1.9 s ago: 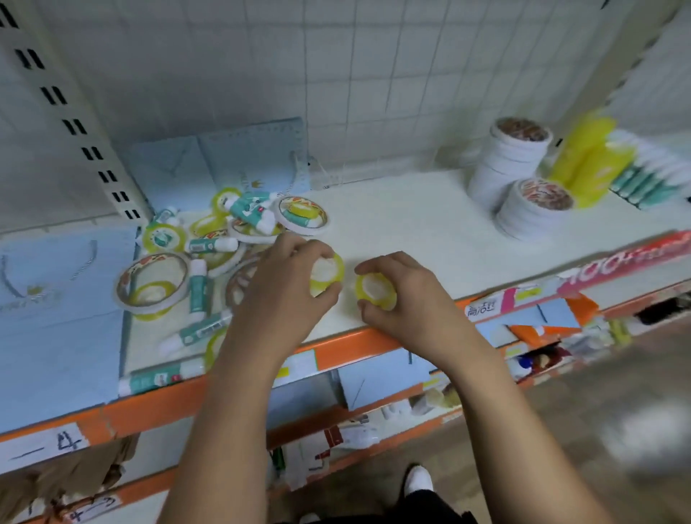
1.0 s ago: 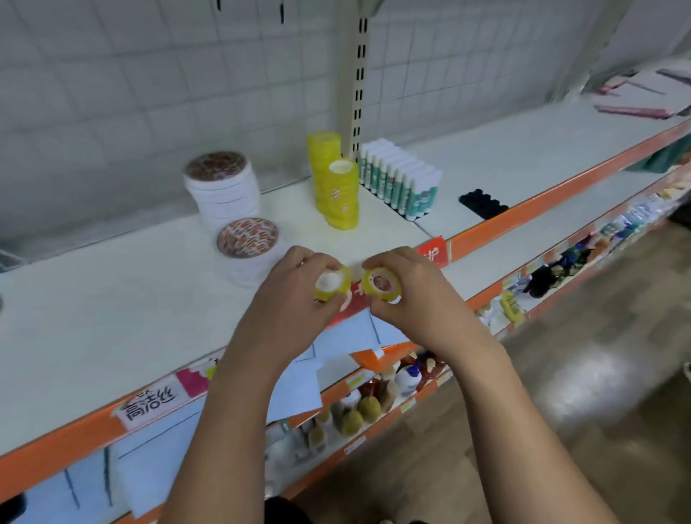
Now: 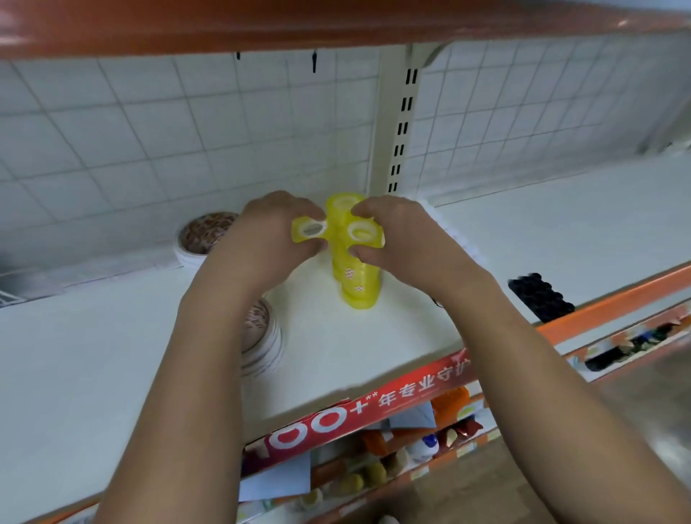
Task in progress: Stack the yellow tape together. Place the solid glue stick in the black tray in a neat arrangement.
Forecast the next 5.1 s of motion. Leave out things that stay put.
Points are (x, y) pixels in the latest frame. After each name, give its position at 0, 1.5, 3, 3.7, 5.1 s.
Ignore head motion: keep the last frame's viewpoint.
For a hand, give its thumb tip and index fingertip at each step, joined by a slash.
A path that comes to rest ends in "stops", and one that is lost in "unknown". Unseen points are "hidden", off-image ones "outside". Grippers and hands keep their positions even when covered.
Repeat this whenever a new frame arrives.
yellow tape roll: (310, 229) (359, 234) hidden hidden (363, 233)
yellow tape roll: (364, 233) (362, 249) hidden hidden (363, 245)
left hand: (325, 242)/(324, 215) (358, 256)/(336, 248) outside outside outside
right hand: (350, 250)/(353, 208) (367, 262)/(389, 247) outside outside outside

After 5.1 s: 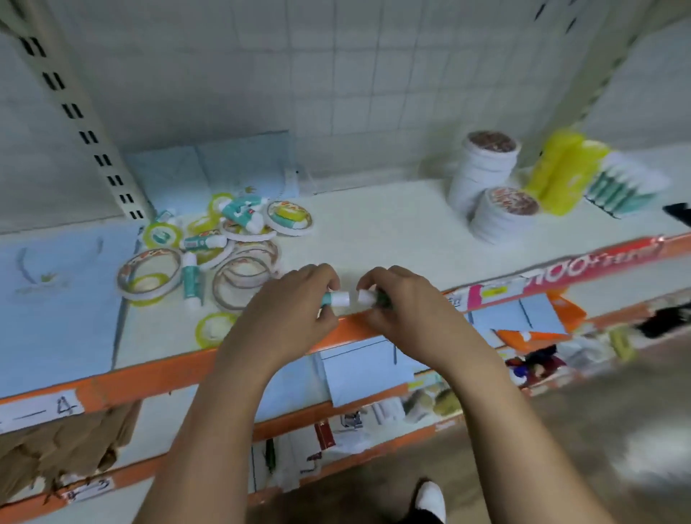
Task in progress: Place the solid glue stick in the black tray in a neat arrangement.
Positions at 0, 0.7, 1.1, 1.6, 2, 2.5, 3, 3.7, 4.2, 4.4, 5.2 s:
green and white glue stick: (334, 299) (688, 265) outside outside outside outside outside outside outside outside outside
green and white glue stick: (373, 297) outside outside outside outside outside outside outside stops
black plastic tray: (679, 213) (679, 213) (679, 213) (679, 213) (679, 213) (679, 213) (679, 213) (679, 213) (679, 213) (679, 213) outside
left hand: (332, 302)/(338, 285) (671, 272)/(683, 262) outside outside (689, 214)/(683, 209) outside/(683, 193) (683, 209)/(676, 201) outside/(682, 202) (689, 217)/(680, 215) outside/(684, 209) outside
right hand: (372, 305)/(361, 289) outside outside outside outside/(685, 191) outside outside outside outside/(688, 210) outside outside

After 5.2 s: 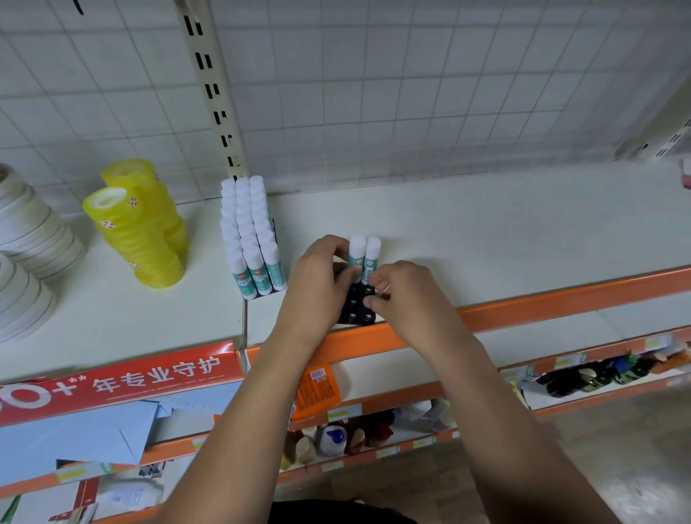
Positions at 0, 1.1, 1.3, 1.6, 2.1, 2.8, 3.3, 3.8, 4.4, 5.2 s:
green and white glue stick: (356, 257) (300, 272) (284, 275) (259, 279) stops
green and white glue stick: (371, 258) (315, 269) (300, 272) (275, 274) stops
black plastic tray: (357, 305) (305, 314) (292, 316) (269, 320) (261, 322) (251, 319) stops
left hand: (356, 267)/(354, 252) (290, 311)/(286, 310) (277, 315)/(274, 310) (256, 316)/(251, 312) (247, 313)/(241, 316) outside outside outside outside outside
right hand: (367, 296)/(368, 281) (322, 307)/(317, 296) (308, 310)/(302, 296) (288, 313)/(280, 304) (279, 309)/(275, 306) outside outside outside outside outside

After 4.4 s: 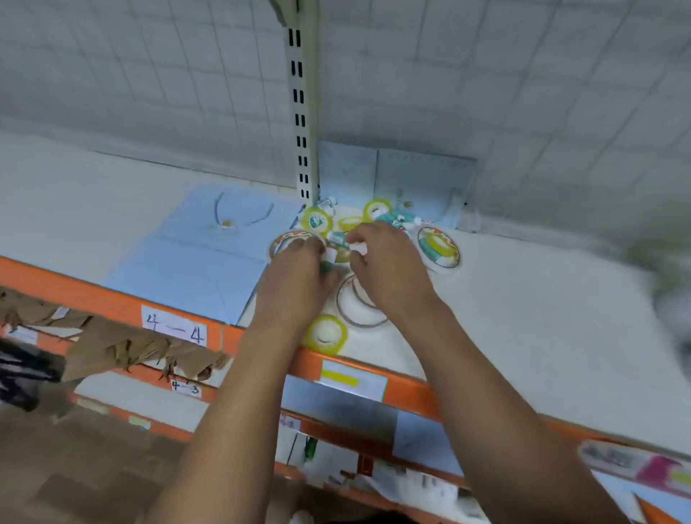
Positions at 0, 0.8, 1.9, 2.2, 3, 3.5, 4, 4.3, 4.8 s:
green and white glue stick: (327, 259) (368, 269) outside outside outside outside hidden hidden hidden
green and white glue stick: (348, 243) (402, 252) outside outside outside outside outside outside outside
left hand: (341, 267)/(322, 258) (370, 272)/(371, 259) outside outside outside outside outside outside outside
right hand: (356, 252)/(349, 240) (410, 265)/(408, 236) outside outside outside outside outside outside outside

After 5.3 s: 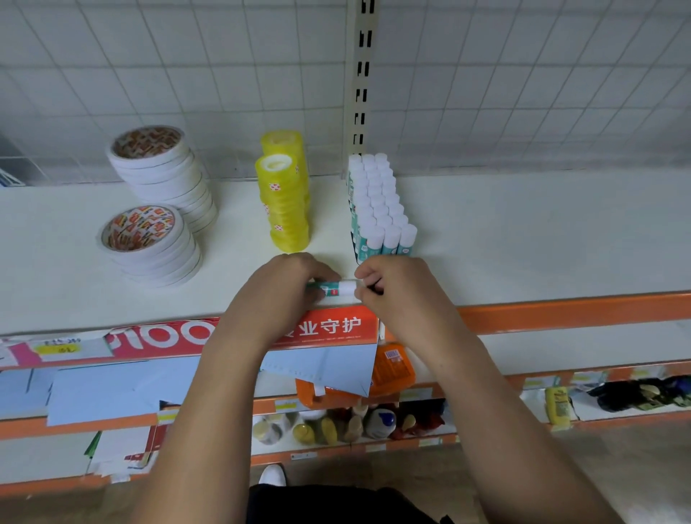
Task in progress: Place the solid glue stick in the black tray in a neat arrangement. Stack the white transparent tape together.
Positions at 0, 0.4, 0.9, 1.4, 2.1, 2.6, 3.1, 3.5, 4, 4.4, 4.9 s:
green and white glue stick: (334, 288) (386, 268) (410, 259) (406, 259) hidden hidden hidden hidden hidden hidden hidden
white tape roll: hidden hidden hidden hidden outside outside outside outside outside outside (8, 232)
left hand: (319, 288)/(340, 276) (376, 280)/(379, 261) (383, 290)/(382, 285) (383, 287)/(378, 285) (18, 351)/(19, 341) outside outside outside outside outside outside
right hand: (357, 285)/(357, 274) (395, 272)/(402, 257) (416, 255)/(421, 249) (409, 249)/(416, 256) (25, 339)/(28, 302) outside outside outside outside outside outside

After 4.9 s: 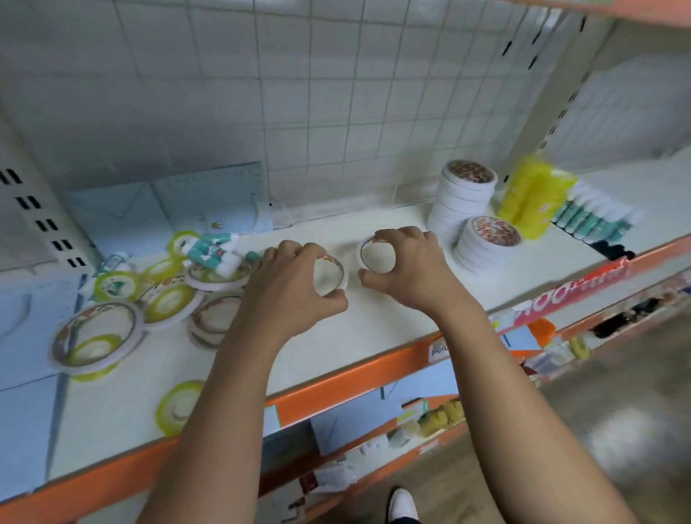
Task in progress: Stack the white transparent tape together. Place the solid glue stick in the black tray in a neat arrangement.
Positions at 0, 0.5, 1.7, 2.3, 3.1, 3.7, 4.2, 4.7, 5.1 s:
white tape roll: (323, 274) (431, 239) (487, 230) (488, 226) stops
white tape roll: (379, 256) (475, 230) (479, 246) (481, 245) (485, 235) stops
green and white glue stick: (213, 257) (213, 257) (213, 257) (213, 257) (213, 257) (213, 257) (213, 257) (220, 264) (230, 261)
green and white glue stick: hidden hidden (216, 252) (216, 252) (216, 252) (216, 252) (216, 252) (222, 236) (257, 242)
left hand: (340, 295)/(326, 260) (454, 252)/(431, 224) (514, 256)/(480, 230) (509, 251)/(478, 233) (392, 290)/(370, 283) (254, 315)/(240, 304) (204, 286)/(209, 283) (200, 267)/(214, 249) (228, 263)/(237, 245)
right hand: (358, 273)/(373, 241) (466, 245)/(490, 222) (513, 256)/(506, 237) (514, 260)/(504, 243) (410, 279)/(404, 276) (278, 302)/(270, 307) (223, 245)/(224, 242) (239, 245)/(245, 249) (268, 247)/(277, 254)

